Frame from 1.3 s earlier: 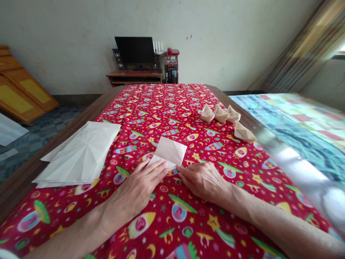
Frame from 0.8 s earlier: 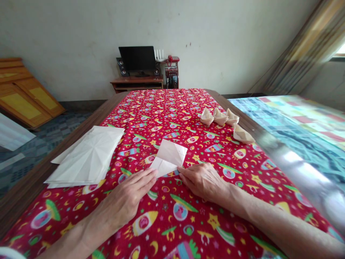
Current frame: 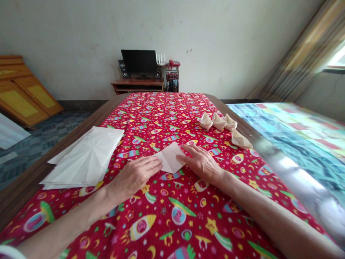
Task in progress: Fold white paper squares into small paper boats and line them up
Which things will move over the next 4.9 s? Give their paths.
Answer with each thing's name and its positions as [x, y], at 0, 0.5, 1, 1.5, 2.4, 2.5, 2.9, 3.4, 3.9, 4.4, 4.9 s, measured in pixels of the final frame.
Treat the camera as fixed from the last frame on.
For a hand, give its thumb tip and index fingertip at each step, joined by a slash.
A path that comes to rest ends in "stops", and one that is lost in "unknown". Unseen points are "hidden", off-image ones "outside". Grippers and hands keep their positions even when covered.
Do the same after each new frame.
left hand: [153, 172]/[165, 168] [154, 172]/[168, 167] [155, 177]/[169, 172] [155, 177]/[169, 171] [153, 182]/[169, 173] [153, 182]/[169, 172] [153, 181]/[169, 174] [148, 174]/[164, 175] [151, 175]/[167, 174] [152, 181]/[169, 175] [155, 178]/[171, 174]
right hand: [186, 159]/[178, 156] [178, 181]/[176, 182] [175, 164]/[179, 169] [174, 162]/[179, 167] stops

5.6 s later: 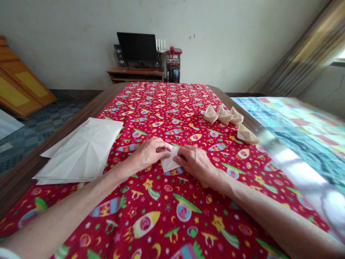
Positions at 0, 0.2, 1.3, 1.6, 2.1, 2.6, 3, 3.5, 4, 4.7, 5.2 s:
left hand: [169, 153]/[171, 150] [169, 155]/[171, 151] [167, 157]/[177, 152] [167, 156]/[172, 150] [168, 156]/[169, 157] [149, 176]/[169, 170] [151, 176]/[168, 164] [153, 178]/[173, 169] [152, 178]/[172, 169] [157, 171]/[177, 165] [157, 172]/[176, 166]
right hand: [176, 158]/[180, 160] [176, 158]/[180, 159] [176, 158]/[180, 161] [175, 158]/[180, 160] [175, 159]/[173, 160] [174, 159]/[174, 163] [173, 159]/[174, 163] [176, 158]/[170, 151] [185, 181]/[178, 168] [180, 160]/[185, 161] [180, 160]/[185, 162]

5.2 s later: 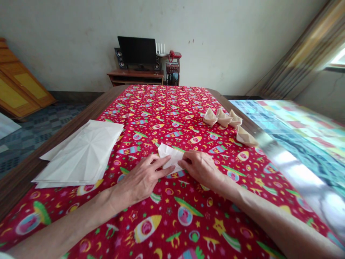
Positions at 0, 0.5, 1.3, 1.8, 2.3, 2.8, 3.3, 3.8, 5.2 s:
left hand: [158, 174]/[177, 168] [159, 174]/[176, 169] [170, 160]/[176, 152] [170, 161]/[175, 146] [169, 160]/[173, 148] [169, 159]/[171, 148] [168, 159]/[177, 143] [170, 161]/[175, 147] [170, 157]/[169, 154]
right hand: [181, 162]/[185, 164] [181, 176]/[175, 172] [183, 163]/[189, 158] [188, 164]/[192, 162] [188, 164]/[191, 163] [189, 164]/[191, 163] [189, 163]/[189, 161] [189, 163]/[189, 162] [183, 156]/[181, 154]

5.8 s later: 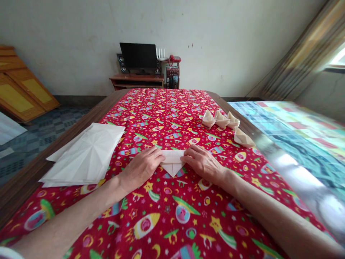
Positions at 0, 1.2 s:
left hand: [161, 162]/[164, 163] [156, 179]/[165, 164]
right hand: [185, 162]/[183, 163] [192, 175]/[183, 162]

